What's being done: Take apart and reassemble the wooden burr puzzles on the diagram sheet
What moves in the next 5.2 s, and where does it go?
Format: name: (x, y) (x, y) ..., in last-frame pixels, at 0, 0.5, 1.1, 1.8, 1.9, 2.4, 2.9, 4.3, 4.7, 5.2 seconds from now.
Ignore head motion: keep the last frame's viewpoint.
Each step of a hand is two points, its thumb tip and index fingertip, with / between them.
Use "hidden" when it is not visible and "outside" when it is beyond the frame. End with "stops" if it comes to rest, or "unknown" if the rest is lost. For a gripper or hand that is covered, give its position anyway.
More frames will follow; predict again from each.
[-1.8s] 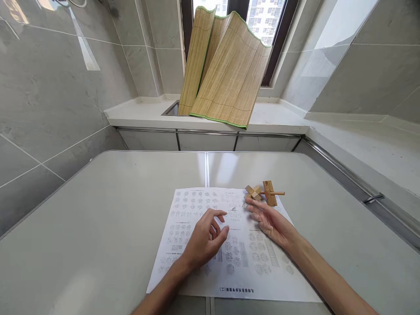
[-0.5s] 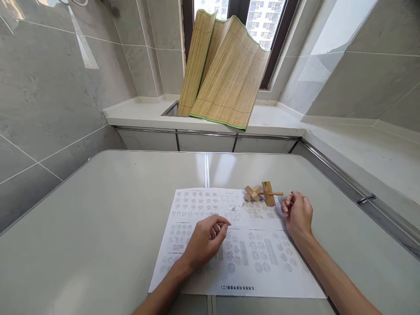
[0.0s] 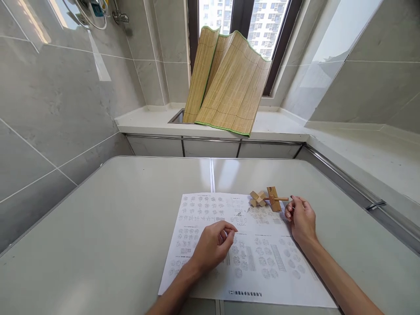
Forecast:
flat wooden puzzle slat with hooked notch: (274, 199) (275, 197) (282, 191) (240, 212) (237, 216) (233, 221) (232, 222) (240, 218) (224, 207) (230, 213)
flat wooden puzzle slat with C-shaped notch: hidden hidden hidden (254, 209) (250, 212) (245, 216) (245, 217) (257, 222) (255, 221) (253, 231)
flat wooden puzzle slat with closed slot: (278, 199) (278, 197) (281, 193) (252, 206) (248, 210) (241, 214) (242, 214) (244, 230) (231, 206) (234, 214)
left hand: (235, 232)/(238, 236) (232, 217)/(233, 218) (216, 201)/(217, 202) (245, 235)/(233, 200) (248, 241)/(234, 199) (247, 242)/(237, 201) (248, 241)/(240, 204) (242, 222)/(246, 226) (228, 203)/(231, 207) (236, 207)/(235, 215)
right hand: (291, 195)/(293, 199) (287, 192)/(286, 195) (292, 195)/(293, 195) (260, 209)/(256, 208) (256, 214)/(252, 212) (249, 217)/(245, 217) (247, 217)/(244, 218) (248, 244)/(245, 204) (248, 245)/(243, 212) (245, 251)/(236, 218)

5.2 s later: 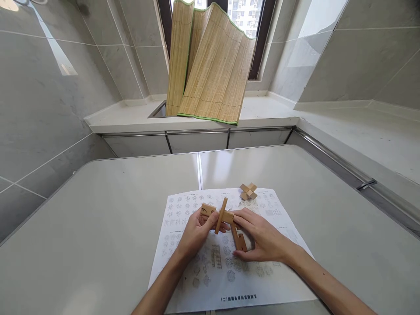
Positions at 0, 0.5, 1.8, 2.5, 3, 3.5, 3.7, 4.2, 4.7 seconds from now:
flat wooden puzzle slat with hooked notch: (217, 214) (213, 210) (228, 224) (225, 222) (224, 221) (224, 221) (223, 220) (222, 222) (210, 215)
flat wooden puzzle slat with closed slot: (221, 215) (217, 211) (240, 228) (241, 229) (241, 228) (241, 224) (240, 224) (240, 224) (251, 212)
left hand: (221, 209)/(222, 217) (213, 206)/(218, 213) (232, 221)/(228, 237) (232, 221)/(225, 236) (231, 220)/(224, 233) (229, 220)/(223, 229) (229, 219)/(223, 229) (228, 221)/(222, 229) (211, 207)/(207, 224)
right hand: (236, 253)/(224, 220) (233, 246)/(234, 201) (239, 244)/(235, 206) (239, 243)/(236, 207) (241, 242)/(235, 205) (240, 238)/(235, 203) (240, 238)/(236, 204) (239, 241)/(234, 205) (242, 228)/(245, 194)

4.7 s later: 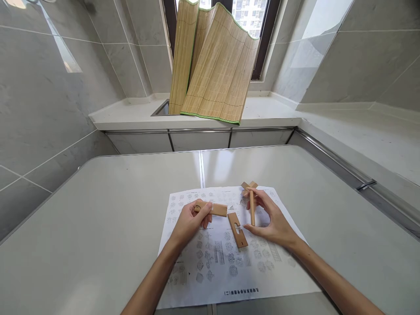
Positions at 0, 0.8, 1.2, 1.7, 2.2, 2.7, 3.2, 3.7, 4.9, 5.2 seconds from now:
flat wooden puzzle slat with hooked notch: (213, 209) (219, 230) (224, 233) (225, 234) (226, 234) (204, 218) (187, 206) (170, 208) stops
flat wooden puzzle slat with C-shaped notch: (237, 230) (237, 230) (237, 230) (238, 226) (233, 228) (228, 228) (192, 203) (178, 203) stops
flat wooden puzzle slat with closed slot: (252, 208) (249, 225) (248, 226) (247, 225) (242, 227) (237, 225) (198, 200) (186, 197) stops
short notched wooden puzzle block: (247, 187) (247, 187) (247, 187) (247, 187) (247, 187) (247, 187) (247, 187) (247, 187) (241, 196) (227, 212)
short notched wooden puzzle block with black mark: hidden hidden hidden hidden hidden hidden hidden hidden (236, 195) (221, 210)
left hand: (214, 203)/(209, 219) (220, 215)/(215, 223) (221, 217)/(218, 217) (242, 252)/(238, 210) (245, 261)/(238, 209) (240, 246)/(237, 211) (200, 210)/(191, 189) (213, 215)/(209, 197) (231, 212)/(226, 205) (235, 221)/(229, 200)
right hand: (243, 224)/(246, 191) (246, 247)/(236, 206) (248, 250)/(236, 209) (245, 247)/(234, 208) (240, 250)/(230, 210) (240, 227)/(233, 207) (239, 225)/(234, 209) (243, 212)/(239, 213) (249, 202)/(248, 198) (236, 221)/(235, 214)

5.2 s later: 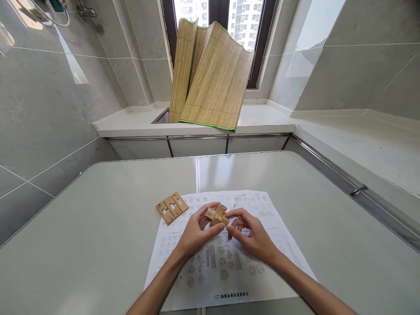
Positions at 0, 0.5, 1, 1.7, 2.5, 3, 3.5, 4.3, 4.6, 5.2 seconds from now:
short notched wooden puzzle block: (218, 217) (226, 223) (224, 223) (227, 223) (215, 214) (220, 225) (216, 220) (204, 217) (204, 223) (211, 230)
short pale notched wooden puzzle block: hidden (219, 224) (216, 222) (219, 223) (213, 225) (209, 226) (209, 226) (209, 226) (209, 226) (215, 227)
short notched wooden puzzle block with black mark: (213, 214) (221, 216) (218, 214) (219, 216) (211, 210) (219, 217) (226, 210) (236, 211) (232, 220) (229, 231)
left hand: (224, 225)/(221, 205) (236, 238)/(226, 206) (234, 234)/(224, 205) (237, 231)/(225, 208) (225, 221)/(215, 201) (235, 238)/(223, 206) (231, 233)/(220, 204) (212, 231)/(212, 204) (212, 237)/(216, 209) (228, 250)/(226, 213)
right hand: (226, 226)/(226, 219) (229, 229)/(233, 231) (225, 223)/(225, 223) (226, 234)/(225, 210) (227, 224)/(225, 210) (229, 221)/(227, 219) (233, 215)/(230, 214) (234, 216)/(238, 217) (237, 222)/(236, 225) (234, 227)/(229, 225)

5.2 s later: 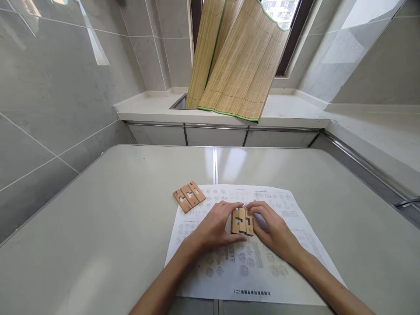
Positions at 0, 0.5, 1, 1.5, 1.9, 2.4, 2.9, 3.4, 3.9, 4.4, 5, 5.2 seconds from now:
flat wooden puzzle slat with hooked notch: (182, 200) (182, 200) (182, 200) (182, 200) (183, 201) hidden hidden hidden (223, 219) (228, 220) (223, 205) (240, 204)
flat wooden puzzle slat with C-shaped notch: (189, 196) (189, 196) (189, 196) (189, 196) (191, 196) (194, 197) (204, 199) (231, 218) (236, 223) (242, 215) stops
flat wooden puzzle slat with closed slot: (198, 192) (198, 192) (198, 192) (198, 192) (198, 192) (199, 193) (209, 195) (236, 214) (242, 221) (249, 221) (255, 211) (265, 203)
short notched wooden puzzle block: (235, 221) (228, 221) (164, 228) stops
short pale notched wooden puzzle block: (242, 220) (239, 223) (173, 226) (173, 222) hidden hidden hidden (173, 220) stops
short notched wooden puzzle block with black mark: (249, 224) (241, 221) (177, 217) (178, 216) hidden hidden hidden (180, 214) stops
left hand: (247, 243)/(247, 206) (246, 241)/(238, 202) (186, 228)/(165, 206) (186, 224)/(166, 204) (197, 209)/(187, 188) (201, 205)/(201, 188) (209, 209)/(209, 192) (231, 232)/(237, 213) (230, 241)/(229, 205) (233, 232)/(230, 225) (220, 216)/(221, 211) (234, 206)/(232, 216)
right hand: (255, 221)/(249, 219) (254, 219)/(248, 210) (254, 219)/(248, 213) (255, 219)/(248, 212) (254, 219)/(249, 213) (255, 218)/(249, 212) (253, 219)/(248, 212) (253, 218)/(249, 211) (242, 240)/(238, 207) (246, 236)/(244, 207) (254, 223)/(252, 199) (274, 211)/(260, 194)

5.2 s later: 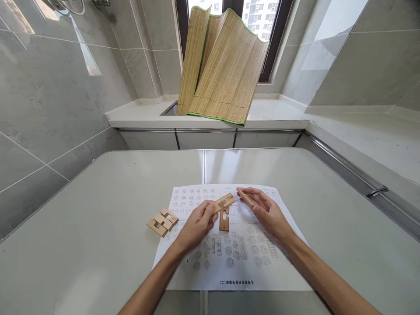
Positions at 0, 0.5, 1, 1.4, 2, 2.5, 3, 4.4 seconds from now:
flat wooden puzzle slat with hooked notch: (224, 202) (234, 204) (233, 208) (239, 211) (240, 209) (242, 210) (242, 209) (221, 190)
flat wooden puzzle slat with C-shaped notch: (224, 219) (224, 219) (224, 219) (224, 219) (224, 219) (224, 219) (224, 219) (238, 197)
flat wooden puzzle slat with closed slot: (246, 199) (245, 199) (240, 206) (234, 214) (234, 213) (233, 214) (234, 214) (221, 200)
left hand: (217, 204)/(217, 214) (227, 205)/(224, 218) (229, 208)/(220, 220) (231, 209)/(225, 224) (232, 210)/(225, 224) (232, 211)/(227, 224) (233, 212)/(225, 224) (228, 203)/(230, 204)
right hand: (251, 206)/(242, 192) (252, 208)/(242, 190) (240, 226)/(237, 196) (237, 234)/(233, 201) (236, 233)/(235, 197) (236, 235)/(233, 198) (235, 237)/(233, 198) (246, 208)/(238, 190)

